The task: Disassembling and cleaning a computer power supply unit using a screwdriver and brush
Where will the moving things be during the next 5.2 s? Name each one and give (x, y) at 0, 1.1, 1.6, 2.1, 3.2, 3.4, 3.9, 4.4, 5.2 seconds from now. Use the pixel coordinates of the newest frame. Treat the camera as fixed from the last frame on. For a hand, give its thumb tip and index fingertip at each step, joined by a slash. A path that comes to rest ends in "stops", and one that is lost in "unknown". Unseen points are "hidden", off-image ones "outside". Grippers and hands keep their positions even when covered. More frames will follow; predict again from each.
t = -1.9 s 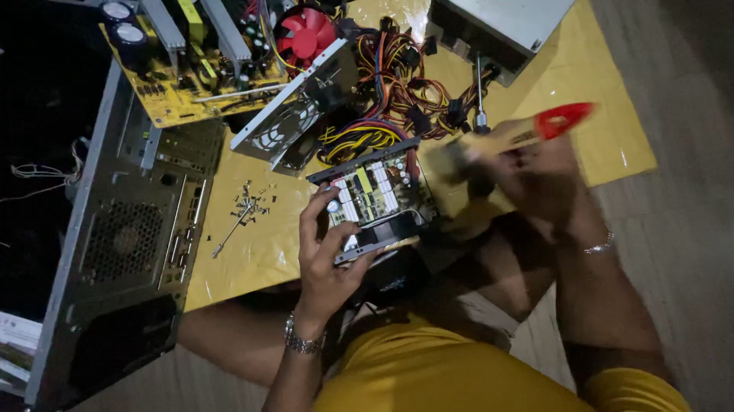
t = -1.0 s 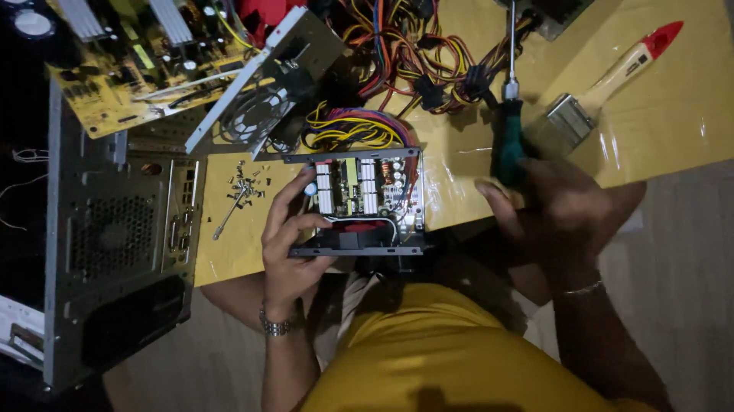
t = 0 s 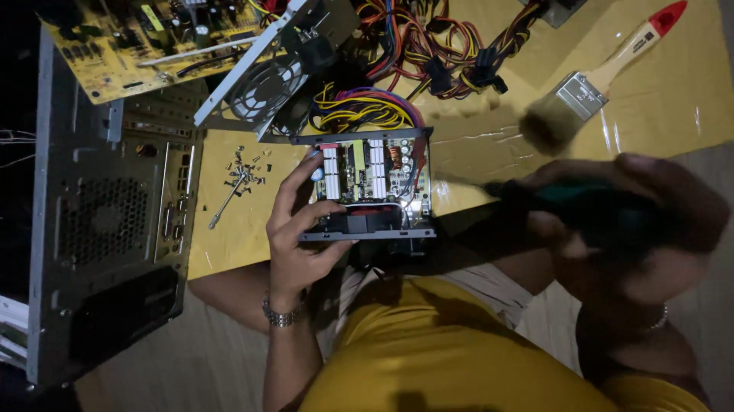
green-handled screwdriver: (545, 197) (459, 219) (441, 227) (441, 215) (429, 214) (438, 214) (438, 209) (437, 233) (441, 222)
left hand: (358, 238)/(343, 214) (357, 237)/(341, 215) (355, 239)/(342, 217) (358, 239)/(341, 217) (361, 238)/(343, 219) (362, 239)/(344, 221) (368, 257)/(343, 214) (399, 255)/(375, 208) (450, 243)/(437, 198)
right hand: (538, 225)/(625, 148) (436, 241)/(480, 200) (429, 258)/(419, 211) (433, 239)/(427, 201) (423, 226)/(412, 193) (433, 241)/(419, 205) (429, 233)/(425, 195) (431, 238)/(416, 222) (439, 242)/(431, 227)

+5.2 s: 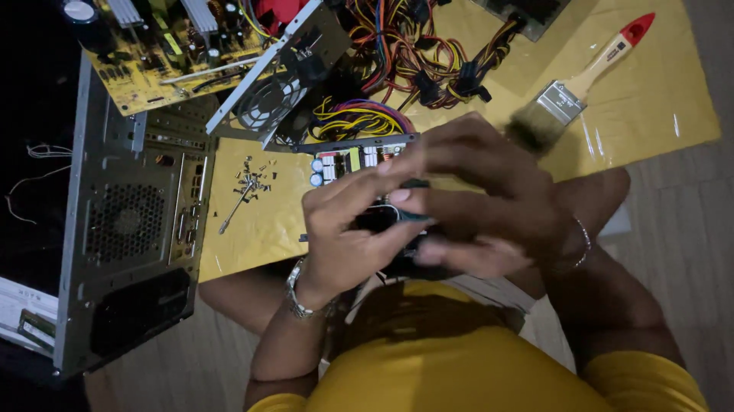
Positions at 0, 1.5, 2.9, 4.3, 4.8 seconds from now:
green-handled screwdriver: (413, 200) (413, 199) (565, 146) (497, 160) (500, 165)
left hand: (426, 224)/(411, 182) (435, 217)/(408, 185) (289, 197)/(287, 179) (237, 217)/(231, 218) (237, 221)/(230, 219)
right hand: (411, 218)/(400, 200) (411, 218)/(408, 172) (642, 136)/(678, 98) (484, 146)/(484, 134) (499, 172)/(533, 149)

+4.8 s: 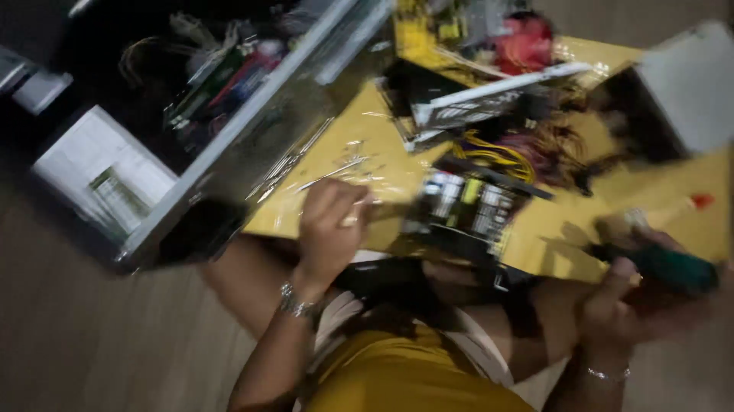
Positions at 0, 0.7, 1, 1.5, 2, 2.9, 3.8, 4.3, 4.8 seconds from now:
green-handled screwdriver: (654, 261) (634, 234) (633, 221) (596, 220) (596, 216) (632, 219) (653, 234) (650, 234) (659, 230)
open power supply unit with cables: (473, 212) (478, 223) (472, 221) (463, 224) (461, 225) (466, 222) stops
left hand: (374, 197)/(368, 193) (568, 288)/(557, 204) (569, 287)/(561, 211) (563, 290)/(555, 207) (562, 292)/(554, 208) (556, 289)/(530, 235) (599, 243)/(654, 205) (611, 243)/(634, 216) (629, 248)/(650, 214)
right hand: (631, 264)/(720, 263) (608, 239)/(686, 218) (603, 241)/(675, 199) (580, 240)/(650, 215) (575, 232)/(644, 206) (604, 218)/(657, 203) (658, 266)/(671, 226) (670, 255)/(671, 219) (640, 243)/(694, 214)

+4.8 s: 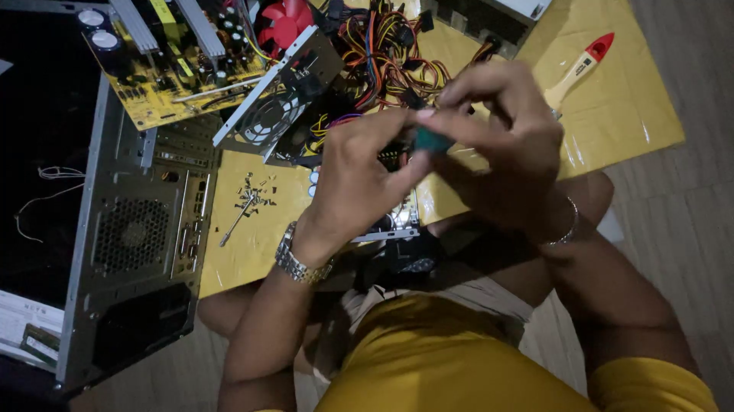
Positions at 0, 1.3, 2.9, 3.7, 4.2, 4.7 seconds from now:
green-handled screwdriver: (428, 140) (432, 143) (440, 135) (525, 145) (548, 182) (378, 261)
left hand: (435, 164)/(424, 125) (433, 154)/(429, 129) (446, 161)/(428, 130) (373, 214)/(362, 205) (227, 227)/(225, 227) (214, 240)/(196, 229)
right hand: (409, 164)/(413, 118) (416, 153)/(419, 100) (431, 159)/(436, 102) (602, 104)/(592, 91) (548, 157)/(558, 181) (361, 262)/(349, 223)

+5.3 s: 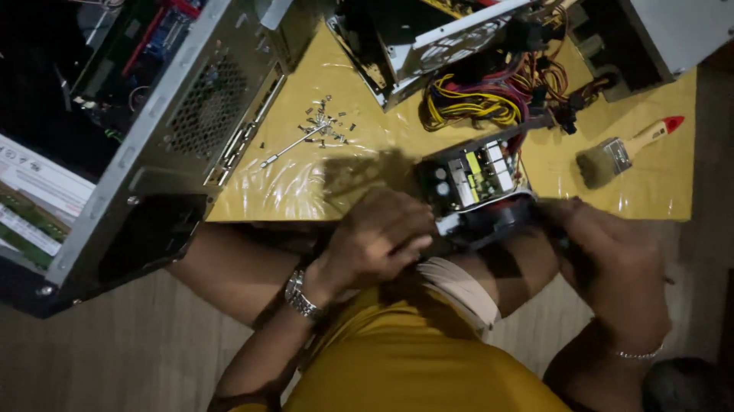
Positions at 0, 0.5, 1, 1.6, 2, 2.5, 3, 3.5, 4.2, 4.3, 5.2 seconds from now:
green-handled screwdriver: (568, 250) (631, 181) (622, 251) (682, 241) (678, 221) (633, 230) outside (647, 252) (628, 223) (627, 222) (587, 229)
open power supply unit with cables: (476, 183) (525, 169) (527, 170) (530, 172) (525, 162) (517, 158) (509, 157) (505, 157) (484, 154) (482, 152) (490, 149)
left hand: (427, 237)/(430, 219) (516, 227)/(554, 156) (477, 159)/(557, 145) (495, 228)/(532, 151) (492, 217)/(528, 138) (491, 209)/(522, 150) (481, 217)/(538, 151) (524, 223)/(556, 154) (513, 218)/(516, 172) (508, 216)/(513, 170) (501, 213)/(514, 171)
right hand: (562, 251)/(551, 207) (613, 170)/(629, 142) (567, 245)/(619, 198) (632, 225)/(671, 193) (628, 207)/(664, 174) (580, 235)/(615, 187) (669, 314)/outside (598, 266)/(685, 226) (585, 236)/(639, 186) (602, 242)/(623, 180) (550, 233)/(596, 209)

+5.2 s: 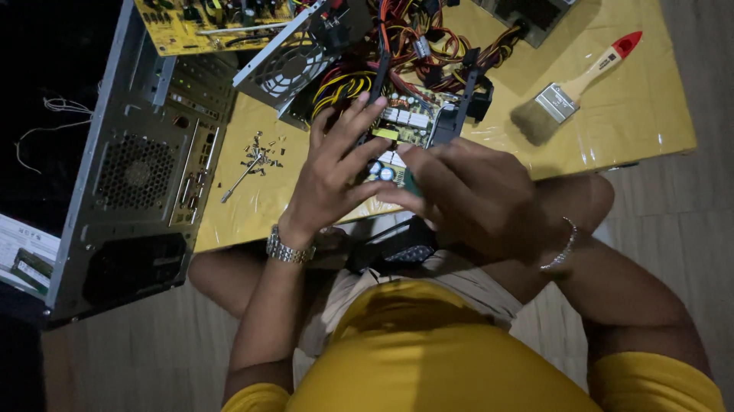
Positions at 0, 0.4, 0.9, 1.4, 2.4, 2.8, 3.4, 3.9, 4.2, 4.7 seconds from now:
green-handled screwdriver: (413, 181) (420, 174) (449, 156) (456, 155) (441, 156) (454, 146) (437, 145) (441, 149) (442, 157) (427, 173)
open power supply unit with cables: (413, 132) (421, 123) (430, 110) (429, 110) (430, 102) (433, 105) (432, 107) (424, 109) (436, 111) (418, 139)
left hand: (401, 188)/(391, 147) (397, 196)/(429, 133) (421, 127)/(436, 120) (427, 138)/(433, 133) (446, 147)/(463, 97) (434, 142)/(427, 143) (420, 134)/(423, 150) (434, 155)/(430, 154) (437, 149)/(411, 160) (428, 185)/(445, 160)
right hand: (387, 193)/(407, 161) (408, 187)/(419, 139) (459, 159)/(453, 122) (448, 153)/(458, 123) (469, 152)/(458, 126) (457, 146)/(472, 108) (463, 145)/(456, 107) (431, 153)/(454, 114) (447, 156)/(453, 127) (420, 216)/(437, 157)

